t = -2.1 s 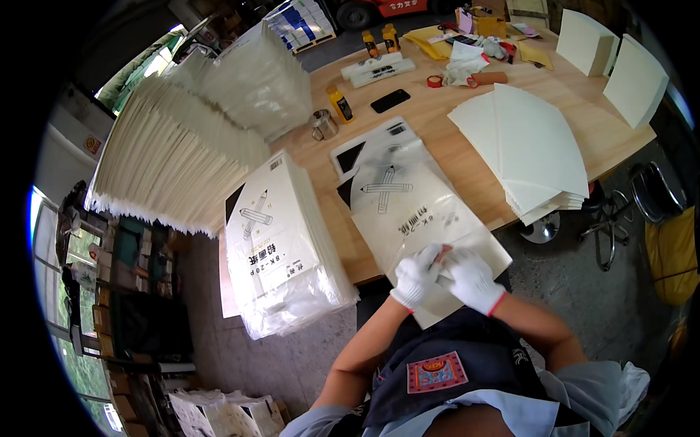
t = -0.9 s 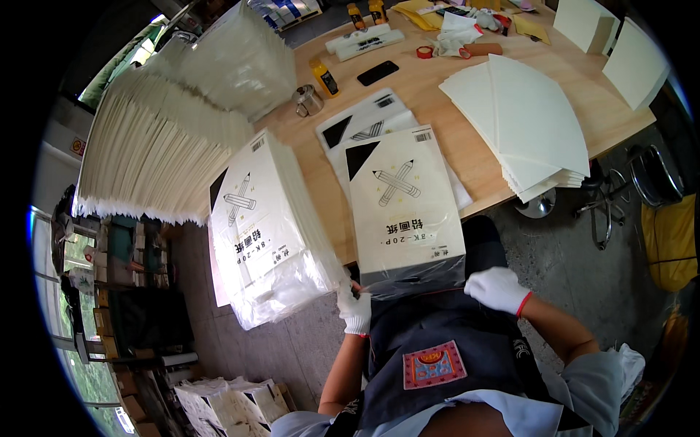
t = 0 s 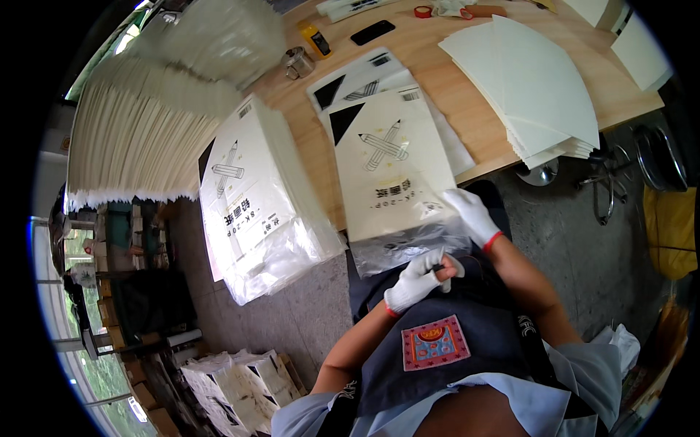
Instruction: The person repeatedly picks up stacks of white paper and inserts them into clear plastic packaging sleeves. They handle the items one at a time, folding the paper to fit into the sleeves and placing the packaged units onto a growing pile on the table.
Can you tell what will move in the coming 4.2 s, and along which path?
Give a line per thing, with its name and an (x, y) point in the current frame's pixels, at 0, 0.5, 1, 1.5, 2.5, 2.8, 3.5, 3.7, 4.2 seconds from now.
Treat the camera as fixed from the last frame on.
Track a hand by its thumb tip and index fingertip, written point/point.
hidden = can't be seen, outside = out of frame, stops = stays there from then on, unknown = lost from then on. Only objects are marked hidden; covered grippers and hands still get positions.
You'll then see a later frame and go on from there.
clear printed plastic sleeve: (392, 177) (401, 173) (361, 162) (248, 193) stops
stack of white paper: (390, 166) (397, 165) (353, 156) (241, 186) stops
clear printed plastic sleeve: (380, 111) (380, 111) (380, 111) (380, 111) (388, 122) (402, 116) (447, 114) (547, 152) (495, 113)
left hand: (450, 267)/(449, 268) (365, 242)/(366, 239) (369, 259)/(356, 258) (232, 264)/(234, 265) (407, 170)/(406, 171) (393, 152)/(393, 152) (440, 151)/(452, 137) (486, 234)/(509, 220) (427, 186)/(432, 180)
right hand: (448, 194)/(442, 195) (479, 201)/(475, 206) (428, 216)/(417, 210) (292, 191)/(314, 196) (426, 253)/(424, 260) (416, 178)/(425, 175) (421, 154)/(426, 147) (414, 169)/(418, 158) (461, 171)/(459, 165)

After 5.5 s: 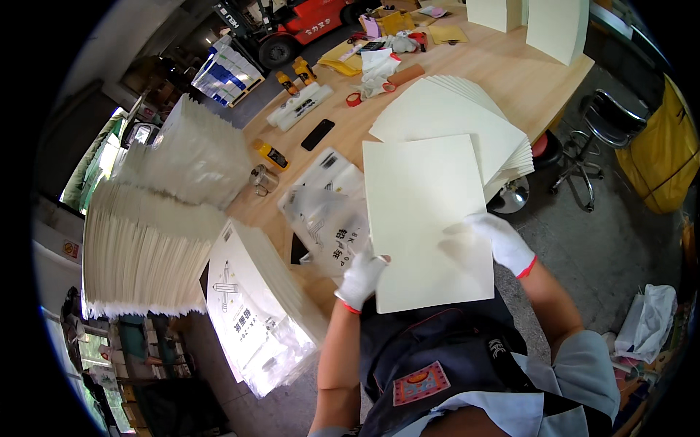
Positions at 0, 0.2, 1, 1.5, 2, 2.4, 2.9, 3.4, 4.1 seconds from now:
clear printed plastic sleeve: (339, 235) (353, 251) (297, 258) (338, 241) (350, 252) (364, 248) (384, 283) (378, 260) (357, 266)
stack of white paper: (429, 222) (433, 213) (403, 253) (379, 232) (391, 275) (394, 284) (389, 279) (379, 248) (356, 254)
left hand: (385, 258)/(386, 241) (455, 278)/(424, 236) (389, 297)/(372, 269) (427, 283)/(438, 267) (408, 296)/(412, 288) (358, 321)/(356, 325) (404, 360)/(400, 357) (367, 352)/(367, 352) (342, 322)/(337, 321)
right hand: (478, 224)/(469, 221) (440, 245)/(438, 226) (431, 258)/(439, 254) (397, 269)/(387, 250) (425, 257)/(425, 241) (445, 279)/(457, 279) (465, 333)/(478, 332) (460, 269)/(455, 276) (422, 287)/(412, 288)

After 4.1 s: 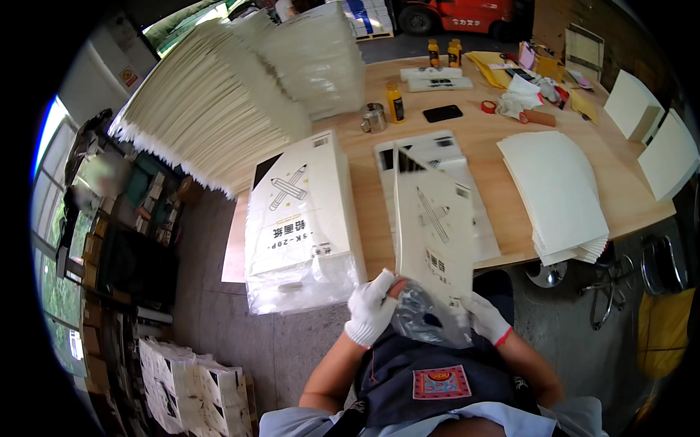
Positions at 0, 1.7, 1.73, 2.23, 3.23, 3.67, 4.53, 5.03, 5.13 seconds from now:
clear printed plastic sleeve: (434, 246) (299, 219) stops
stack of white paper: (434, 235) (298, 206) stops
clear printed plastic sleeve: (437, 186) (440, 202) (441, 202) (446, 202) (475, 241) (458, 222) (453, 216) (440, 208) (444, 209)
stack of white paper: (552, 191) (552, 191) (552, 191) (552, 191) (552, 191) (556, 192) (507, 251) (480, 240) (471, 249)
left hand: (397, 288)/(392, 284) (435, 234)/(432, 240) (436, 232)/(433, 238) (433, 226)/(431, 226) (494, 303)/(502, 295) (465, 267)/(468, 262) (477, 272)/(479, 240) (422, 195)/(426, 181) (422, 203)/(425, 181)
right hand: (465, 298)/(453, 293) (444, 288)/(441, 295) (447, 277)/(445, 285) (443, 225)/(442, 221) (450, 261)/(450, 251) (548, 256)/(548, 246) (531, 275)/(527, 265) (521, 292)/(527, 290) (515, 289)/(520, 287)

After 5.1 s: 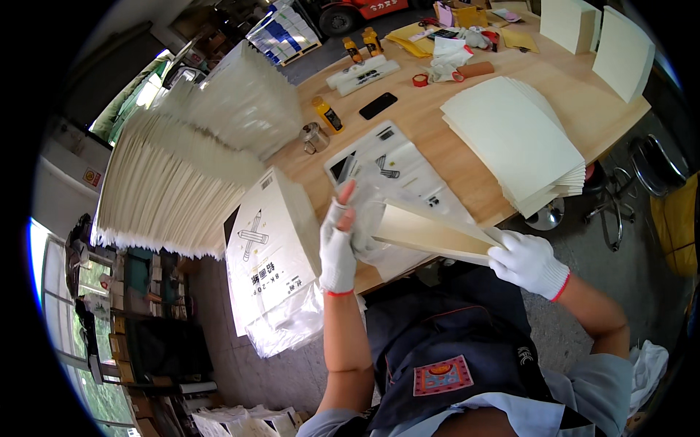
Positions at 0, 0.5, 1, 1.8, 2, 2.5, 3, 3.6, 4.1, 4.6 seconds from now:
clear printed plastic sleeve: (377, 213) (391, 189) (397, 231) (423, 276) (424, 278) (421, 249) (419, 248) (267, 261) (272, 265) (272, 265)
stack of white paper: (440, 232) (429, 238) (408, 249) (423, 274) (423, 274) (418, 238) (417, 237) (262, 249) stops
clear printed plastic sleeve: (392, 180) (392, 180) (392, 180) (392, 180) (392, 180) (392, 180) (392, 180) (392, 180) (392, 180) (383, 200)
left hand: (361, 213)/(361, 188) (446, 268)/(461, 248) (443, 290)/(448, 284) (409, 370)/(407, 368) (418, 368)/(413, 366) (396, 341)/(390, 341) (388, 306)/(392, 305) (242, 327)/(249, 327) (375, 313)/(376, 314) (424, 240)/(417, 239)
right hand: (495, 258)/(500, 254) (442, 244)/(442, 240) (460, 279)/(460, 255) (505, 335)/(511, 333) (496, 347)/(498, 342) (496, 307)/(502, 308) (504, 255)/(495, 260) (309, 263)/(335, 265) (398, 328)/(407, 317) (432, 314)/(439, 310)

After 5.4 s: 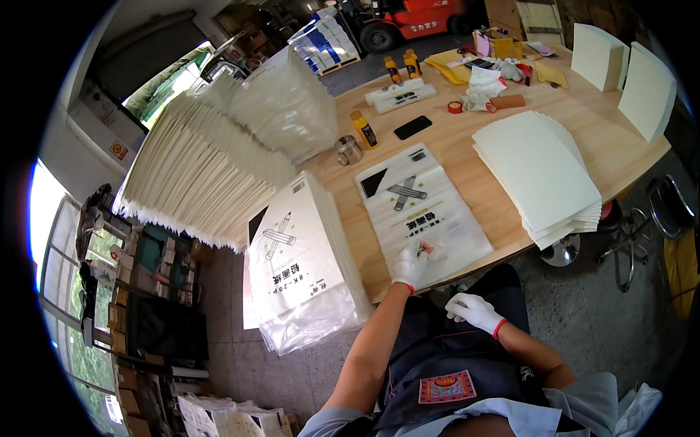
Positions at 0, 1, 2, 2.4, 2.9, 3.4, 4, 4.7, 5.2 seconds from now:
clear printed plastic sleeve: (421, 214) (430, 225) (434, 227) (432, 233) (421, 239) (411, 229) (380, 220) (425, 217) (434, 259)
stack of white paper: (534, 170) (534, 170) (538, 171) (525, 216) (513, 232) (454, 238) (461, 267) (446, 231) (441, 281)
left hand: (426, 251)/(426, 250) (442, 230)/(445, 218) (469, 266)/(472, 255) (490, 242)/(494, 239) (504, 287)/(495, 250) (375, 209)/(379, 190) (420, 256)/(424, 242) (487, 285)/(497, 275) (424, 332)/(427, 322)
right hand: (448, 305)/(449, 309) (465, 252)/(463, 250) (539, 232)/(538, 223) (514, 272)/(516, 257) (517, 261)/(514, 244) (513, 275)/(517, 266) (491, 292)/(497, 286) (452, 269)/(453, 253) (495, 295)/(502, 281)

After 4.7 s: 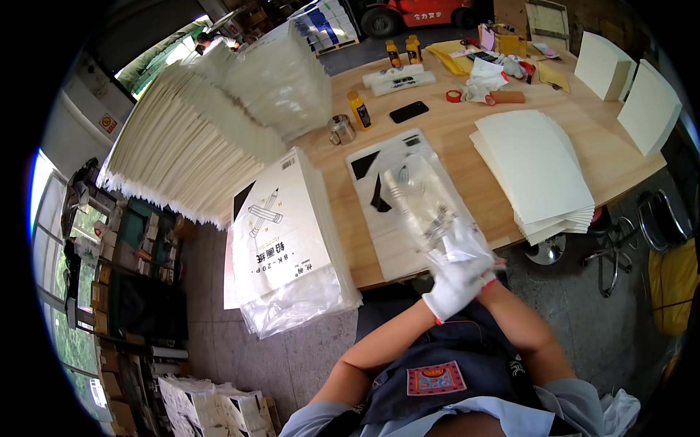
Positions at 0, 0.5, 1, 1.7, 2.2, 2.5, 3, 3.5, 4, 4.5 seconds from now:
clear printed plastic sleeve: (421, 202) (425, 248) (432, 281) (422, 244) (407, 241) (409, 242) (422, 247) (427, 248) (283, 223) (278, 239)
stack of white paper: (437, 219) (429, 269) (433, 278) (420, 233) (407, 231) (409, 233) (419, 236) (424, 235) (278, 211) (274, 227)
left hand: (478, 276)/(488, 267) (409, 320)/(412, 310) (408, 372)/(402, 368) (377, 320)/(372, 317) (434, 310)/(437, 307) (434, 310)/(429, 309) (382, 317)/(389, 315) (394, 283)/(394, 276) (245, 296)/(252, 303) (264, 316)/(264, 311)
right hand: (441, 258)/(443, 242) (483, 287)/(490, 274) (478, 355)/(482, 349) (466, 273)/(459, 274) (442, 279)/(441, 274) (444, 283)/(442, 278) (477, 270)/(469, 269) (495, 283)/(486, 287) (353, 238)/(359, 248) (350, 296)/(372, 289)

